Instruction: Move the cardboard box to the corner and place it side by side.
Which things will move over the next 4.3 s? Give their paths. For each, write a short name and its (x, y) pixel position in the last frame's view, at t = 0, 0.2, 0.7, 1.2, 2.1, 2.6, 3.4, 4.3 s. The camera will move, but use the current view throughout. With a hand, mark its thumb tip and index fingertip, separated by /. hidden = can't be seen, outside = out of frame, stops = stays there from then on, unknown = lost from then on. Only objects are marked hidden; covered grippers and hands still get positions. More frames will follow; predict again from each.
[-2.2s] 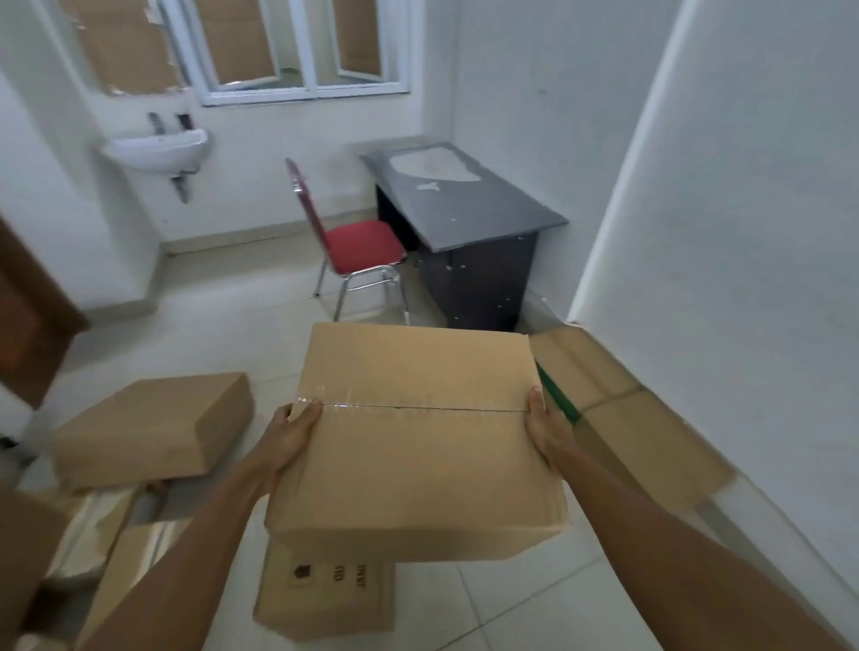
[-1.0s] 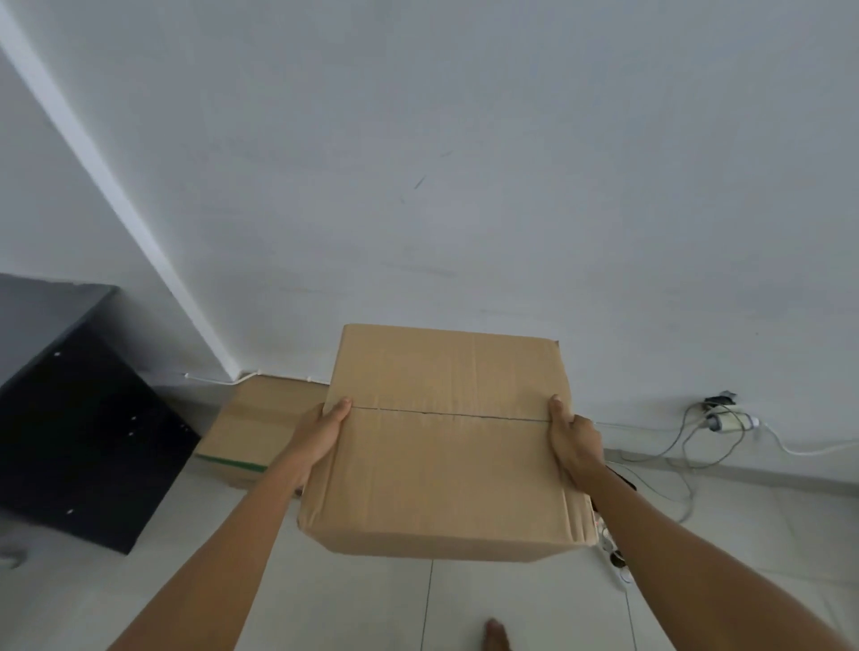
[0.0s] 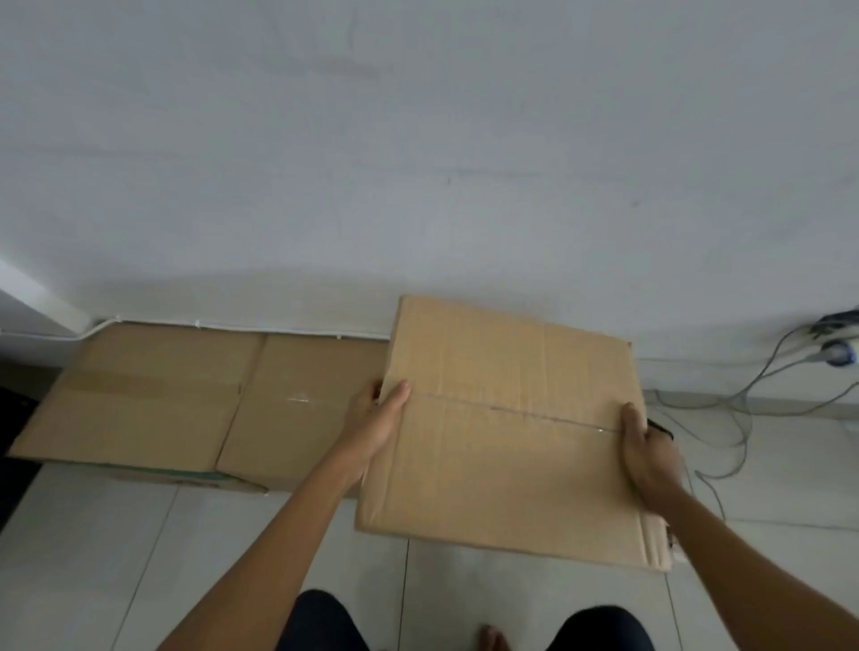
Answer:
brown cardboard box with dark center seam: (513, 430) (525, 431) (556, 432) (575, 451) (518, 459) (518, 463) (513, 446) (509, 442)
left hand: (412, 378)/(406, 386) (441, 369)/(431, 377) (450, 378)/(446, 382) (459, 402)/(448, 403) (436, 435)/(420, 429) (448, 435)/(441, 419) (462, 421)/(439, 393) (457, 413)/(435, 388)
right hand: (631, 404)/(627, 436) (644, 416)/(637, 451) (689, 410)/(680, 449) (704, 421)/(696, 453) (599, 434)/(599, 455) (583, 432)/(600, 416) (560, 417)/(578, 396) (559, 414)/(576, 396)

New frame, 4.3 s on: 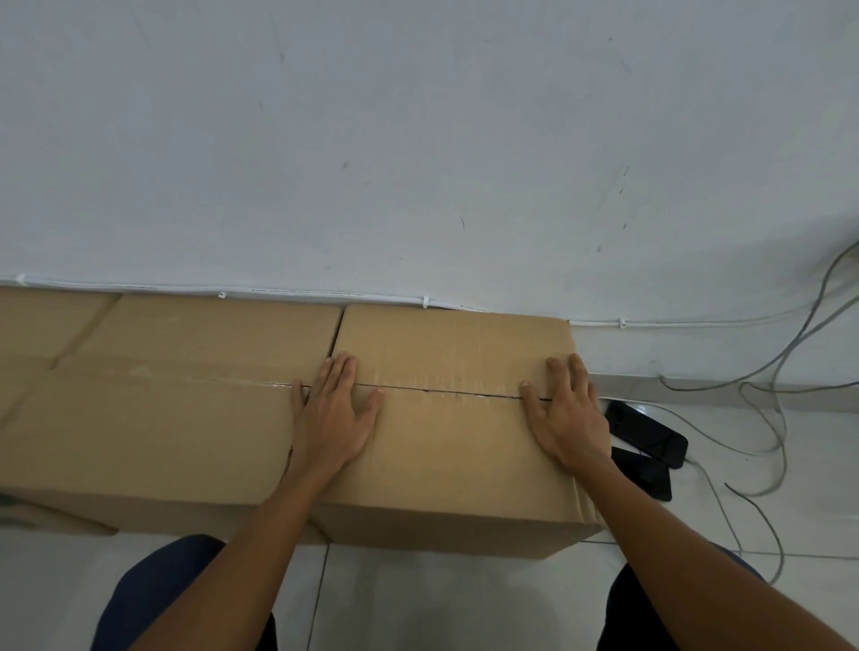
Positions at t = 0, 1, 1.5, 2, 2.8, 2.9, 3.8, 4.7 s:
left hand: (375, 387)/(347, 353) (376, 391)/(348, 358) (372, 394)/(361, 367) (330, 365)/(317, 322) unknown
right hand: (527, 383)/(551, 359) (524, 383)/(551, 359) (523, 391)/(548, 359) (507, 373)/(536, 340) unknown

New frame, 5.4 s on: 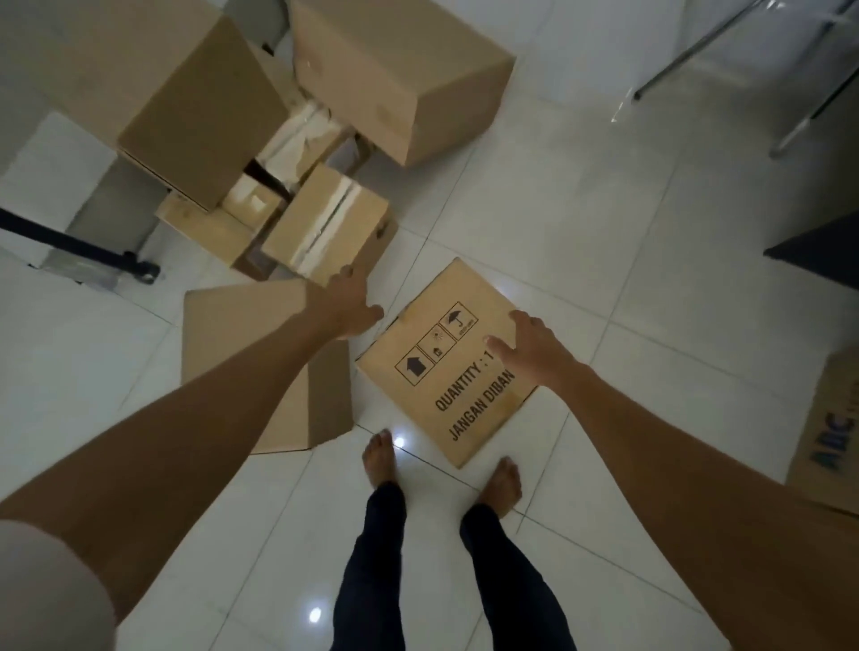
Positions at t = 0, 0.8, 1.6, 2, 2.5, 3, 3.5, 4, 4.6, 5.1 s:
cardboard box printed JANGAN DIBANTING: (450, 362) (509, 398) (565, 461) (561, 436) (573, 416) (731, 409) outside outside outside outside
left hand: (379, 310)/(365, 268) (447, 360)/(444, 350) (498, 391)/(482, 361) (527, 381)/(498, 380) (546, 357)/(513, 351) (798, 281)/(710, 296) unknown
right hand: (486, 337)/(511, 312) (499, 353)/(530, 364) (666, 463)/(666, 479) (671, 453)/(662, 476) (714, 453)/(709, 467) outside unknown

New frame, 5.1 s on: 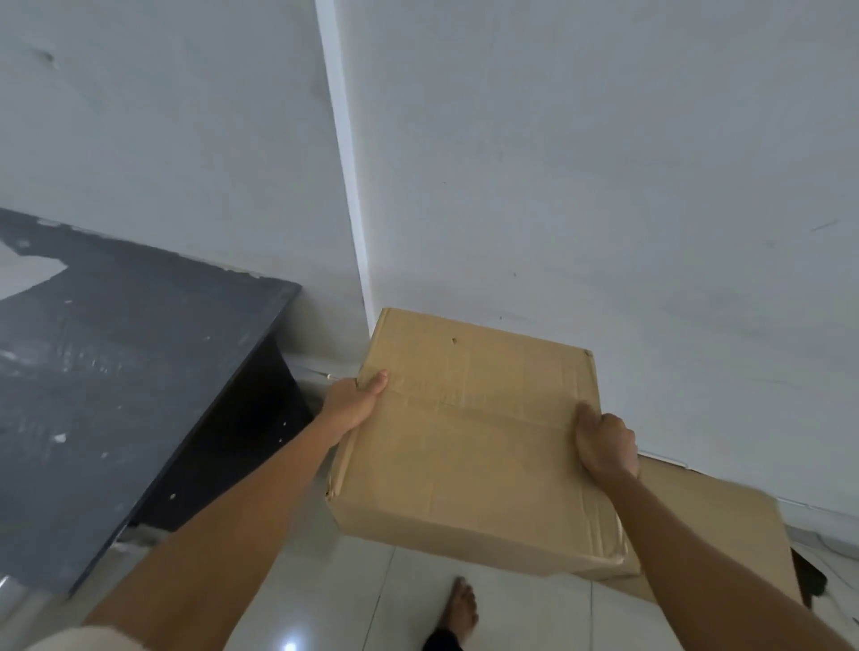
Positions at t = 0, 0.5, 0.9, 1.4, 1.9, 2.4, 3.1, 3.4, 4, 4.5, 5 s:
cardboard box printed JANGAN DIBANTING: (476, 438) (453, 438) (439, 454) (440, 459) (463, 449) (459, 443) (460, 444) (459, 445) (455, 440) (436, 434) (436, 434)
left hand: (390, 372)/(382, 395) (381, 368)/(372, 388) (371, 389)/(365, 404) (371, 395)/(367, 406) (386, 384)/(379, 393) (381, 382)/(378, 392) (386, 380)/(383, 391) (386, 380)/(382, 392) (388, 377)/(372, 385) (401, 310)/(386, 305) (410, 265)/(390, 247)
right hand: (590, 405)/(598, 428) (534, 399)/(539, 423) (496, 410)/(509, 432) (490, 420)/(506, 437) (504, 416)/(509, 430) (498, 404)/(510, 421) (505, 413)/(517, 429) (503, 413)/(524, 430) (502, 411)/(538, 414) (496, 336)/(527, 327) (480, 281)/(507, 256)

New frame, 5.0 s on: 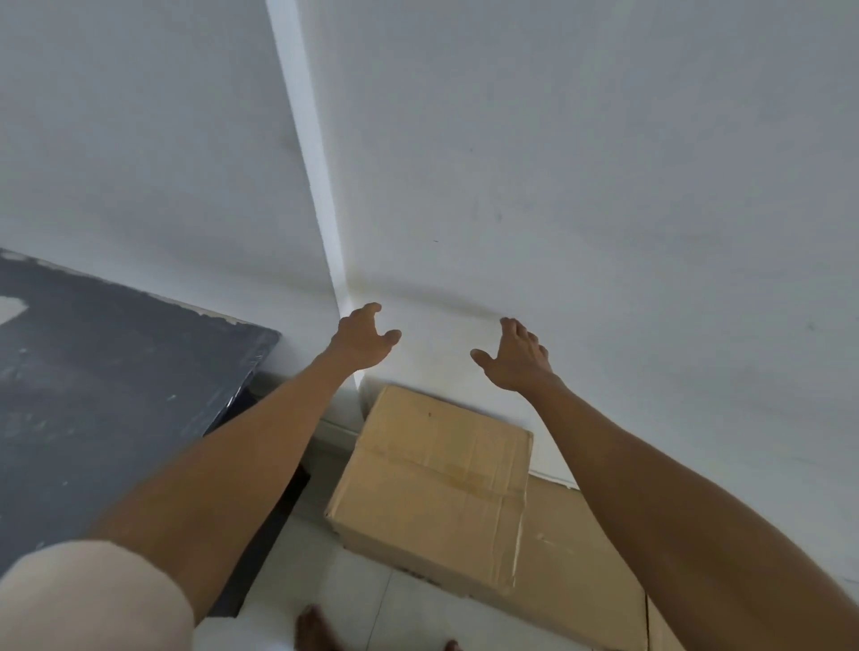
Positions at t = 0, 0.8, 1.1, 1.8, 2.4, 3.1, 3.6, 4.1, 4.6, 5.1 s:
left hand: (397, 330)/(377, 305) outside unknown
right hand: (474, 349)/(506, 319) outside unknown

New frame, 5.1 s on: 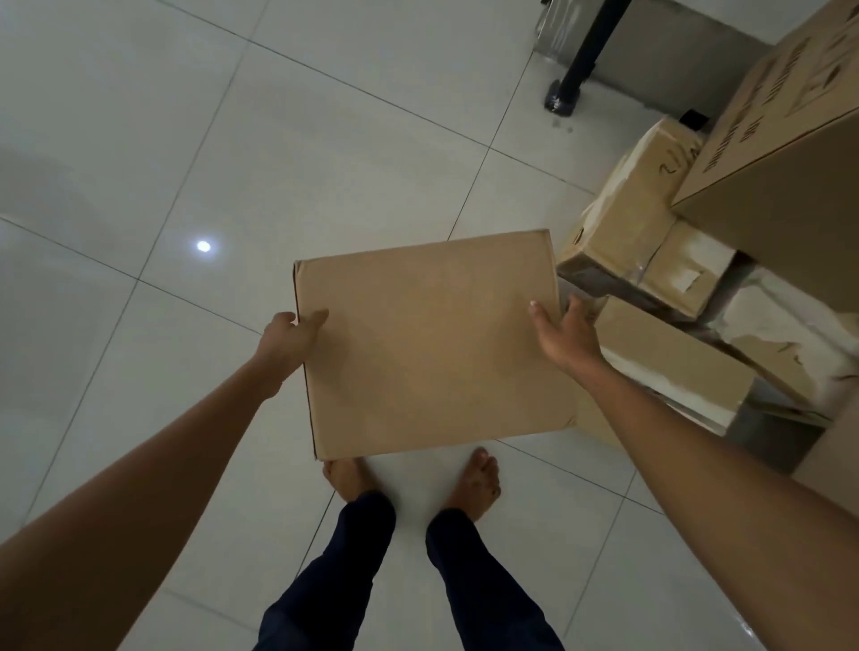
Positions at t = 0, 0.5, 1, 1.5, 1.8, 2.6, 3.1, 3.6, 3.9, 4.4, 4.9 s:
plain cardboard box with scuffed taped top: (432, 345) (445, 394) (466, 422) (594, 478) outside hidden hidden hidden hidden hidden hidden
left hand: (331, 303)/(303, 321) (263, 326)/(314, 367) (316, 389)/(280, 396) (341, 295)/(283, 332) unknown
right hand: (530, 301)/(570, 296) (640, 326)/(585, 358) (744, 404)/(635, 443) outside unknown

